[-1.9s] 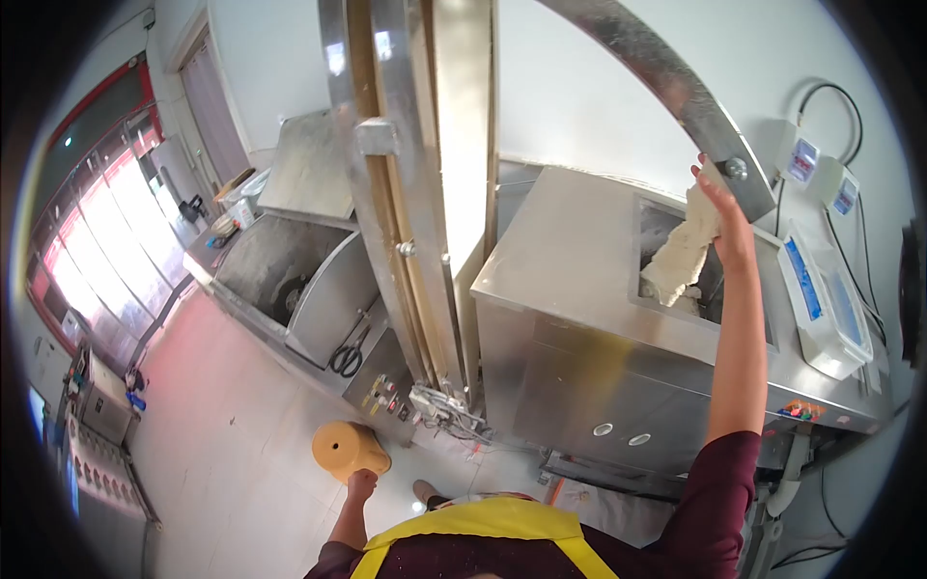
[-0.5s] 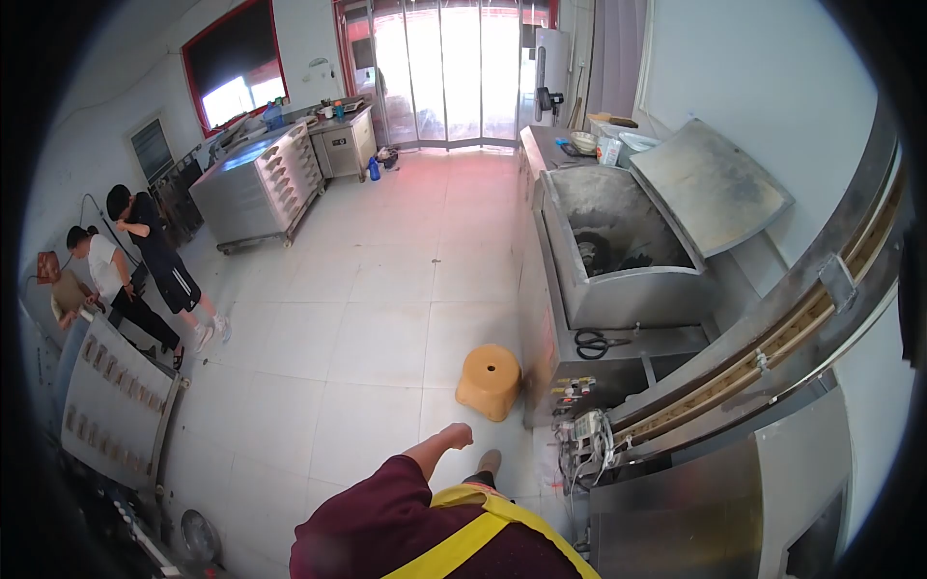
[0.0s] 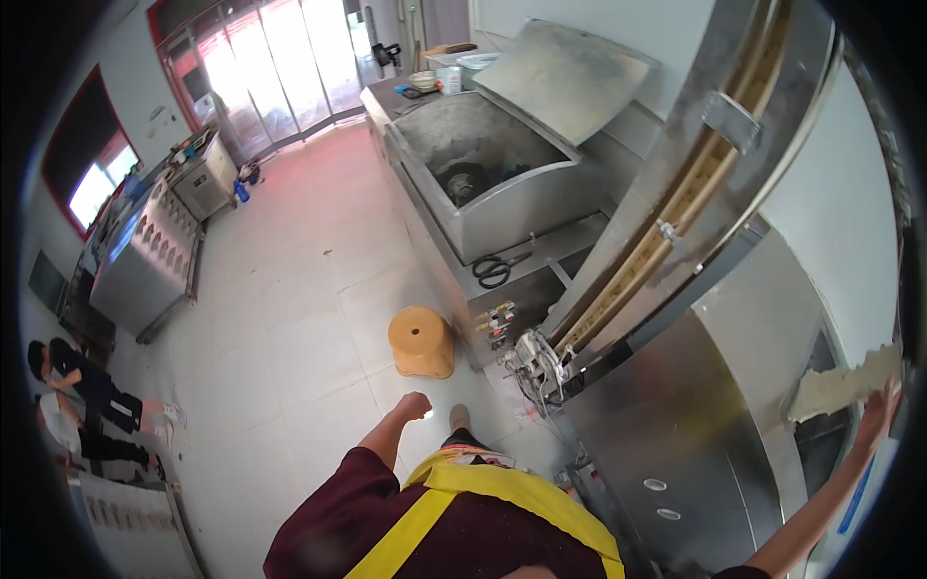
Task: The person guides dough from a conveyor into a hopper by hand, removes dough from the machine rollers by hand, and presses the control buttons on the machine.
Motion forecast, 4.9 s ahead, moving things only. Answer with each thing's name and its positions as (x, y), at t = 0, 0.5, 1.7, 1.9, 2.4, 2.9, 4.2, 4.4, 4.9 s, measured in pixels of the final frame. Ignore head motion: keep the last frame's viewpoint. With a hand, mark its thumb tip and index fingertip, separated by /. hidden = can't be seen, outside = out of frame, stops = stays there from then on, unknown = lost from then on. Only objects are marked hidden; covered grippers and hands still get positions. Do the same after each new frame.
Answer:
strip of pale dough: (846, 385) (840, 422) hidden hidden hidden hidden hidden hidden hidden
left hand: (427, 419)/(428, 413) (426, 410)/(427, 412) (406, 169)/(408, 167) (425, 136)/(425, 134) (438, 153)/(435, 155) stops
right hand: (890, 387)/(893, 363) (870, 384)/(884, 377) (520, 183)/(524, 171) (504, 164)/(505, 151) (504, 169)/(505, 164) (504, 169)/(505, 165) (480, 128)/(474, 129) (504, 169)/(504, 167) (501, 171)/(503, 170)

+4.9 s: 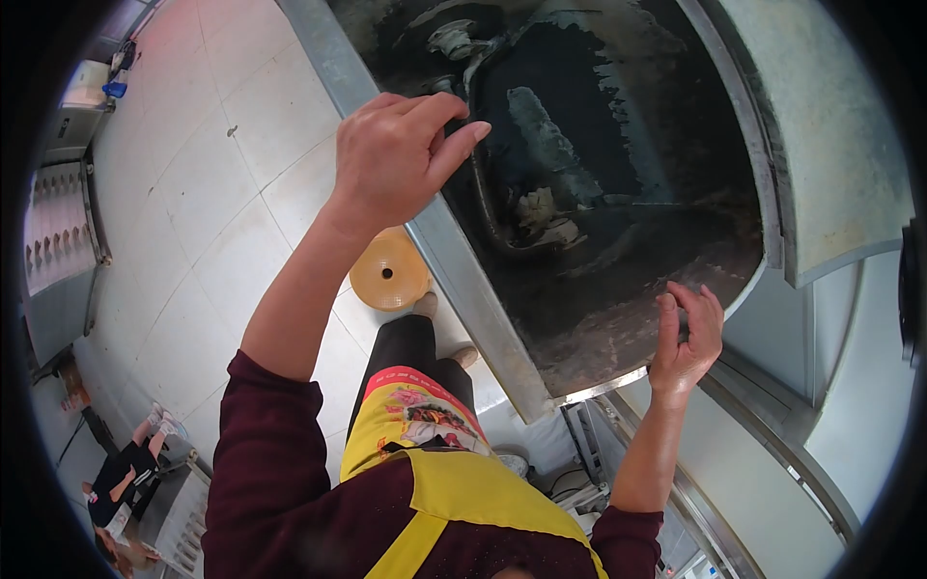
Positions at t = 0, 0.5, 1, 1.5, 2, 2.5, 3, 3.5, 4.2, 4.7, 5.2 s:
strip of pale dough: hidden hidden hidden hidden hidden outside outside outside outside (736, 574) (731, 574)
left hand: (479, 130)/(457, 120) (479, 133)/(458, 120) (479, 133)/(453, 126) (521, 272)/(525, 245) (466, 433)/(463, 423) (436, 406)/(433, 403) (440, 403)/(440, 403) (438, 424)/(437, 418) (459, 415)/(459, 410) (457, 431)/(455, 430) (493, 428)/(489, 426)
right hand: (669, 296)/(673, 288) (670, 295)/(673, 285) (664, 336)/(677, 325) (631, 547)/(644, 548) outside outside outside outside outside/(715, 566) (711, 557)/(719, 552) outside

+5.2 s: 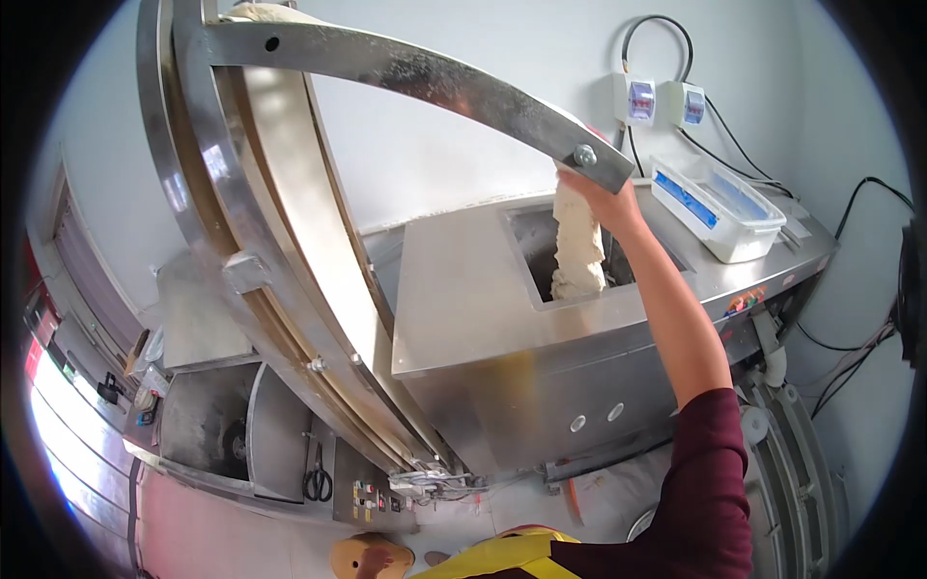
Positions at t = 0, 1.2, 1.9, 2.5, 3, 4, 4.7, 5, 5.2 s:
strip of pale dough: (577, 232) (586, 259) (568, 222) (568, 222) (539, 151) (559, 160) (515, 133) stops
left hand: (387, 548)/(390, 550) (404, 541)/(405, 535) (465, 408)/(473, 397) (519, 322)/(508, 308) (595, 165)/(574, 164) (614, 166)/(598, 181) (482, 269)/(444, 252) (507, 283)/(471, 263) (508, 282)/(473, 264)
right hand: (570, 177)/(581, 140) (583, 227)/(607, 173) (664, 212)/(672, 188) (620, 206)/(617, 189) (629, 198)/(627, 185) (620, 205)/(618, 192) stops

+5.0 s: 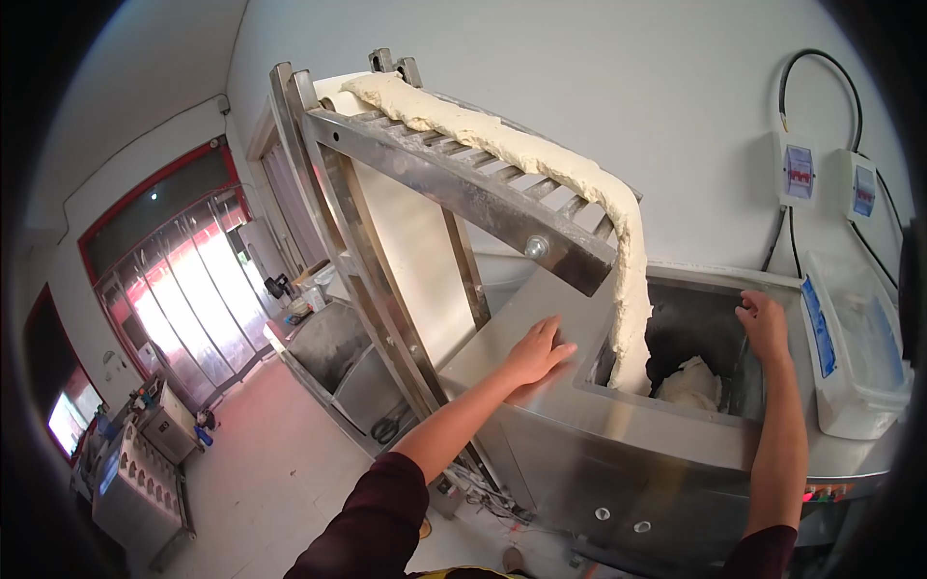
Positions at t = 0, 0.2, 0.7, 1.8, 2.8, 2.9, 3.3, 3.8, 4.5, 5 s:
strip of pale dough: (608, 194) (608, 194) (619, 206) (645, 227) (617, 218) (617, 218) (617, 218) (617, 218) (617, 218) (609, 193)
left hand: (571, 347)/(555, 316) (571, 347)/(555, 318) (632, 282)/(632, 273) (670, 260)/(656, 275) (561, 331)/(557, 309) (561, 331)/(560, 311) (565, 335)/(563, 313) (564, 335)/(562, 315) (563, 326)/(562, 309) (641, 232)/(656, 236)

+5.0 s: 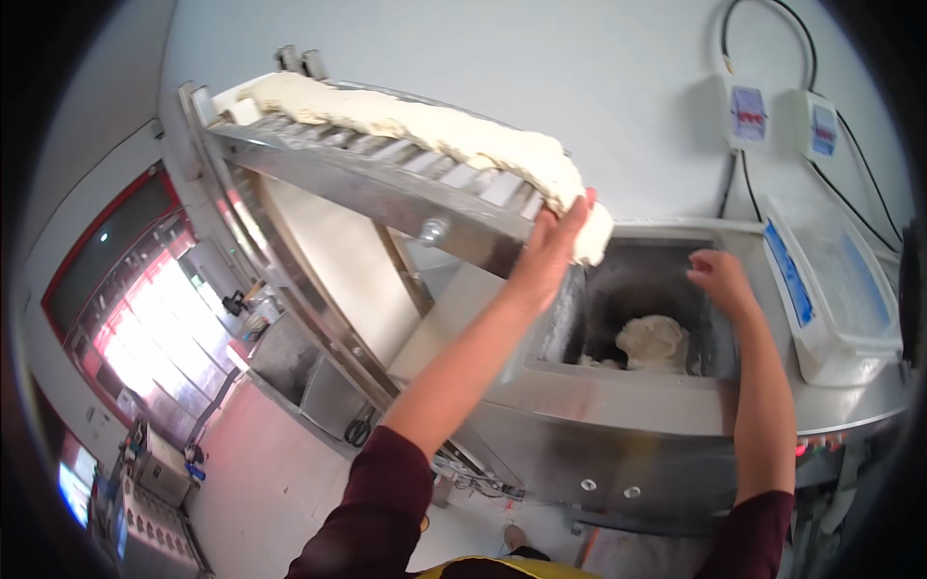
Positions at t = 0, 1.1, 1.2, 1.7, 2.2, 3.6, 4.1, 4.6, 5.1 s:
strip of pale dough: (533, 156) (531, 165) (535, 167) (579, 181) (537, 167) (539, 168) (581, 190) (536, 161) (589, 190)
left hand: (568, 194)/(589, 195) (550, 221)/(551, 209) (562, 219)/(562, 212) (636, 220)/(638, 237) (555, 254)/(549, 215) (550, 220)/(551, 203) (614, 224)/(617, 229) (546, 199)/(549, 189) (602, 225)/(609, 226)

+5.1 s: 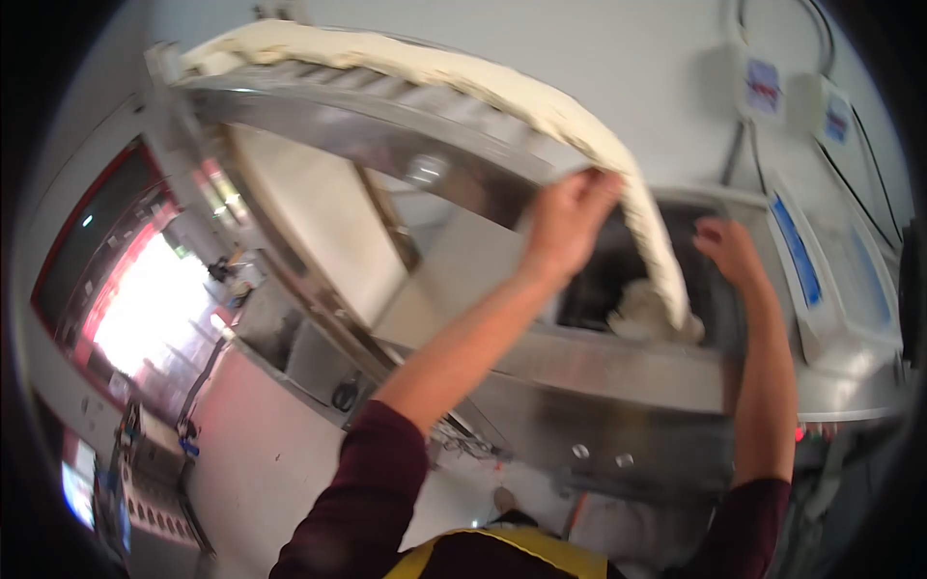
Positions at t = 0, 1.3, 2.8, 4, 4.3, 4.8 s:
strip of pale dough: (594, 142) (585, 145) (549, 121) (611, 156) (552, 136) (686, 205)
left hand: (614, 177)/(620, 180) (609, 190)/(605, 201) (493, 289)/(477, 252) (657, 213)/(642, 217) (595, 228)/(589, 209) (719, 265)/(712, 258)
right hand: (697, 243)/(701, 229) (690, 255)/(692, 240) (692, 253)/(695, 238) (689, 254)/(692, 239) (695, 253)/(696, 237) (687, 256)/(688, 244)

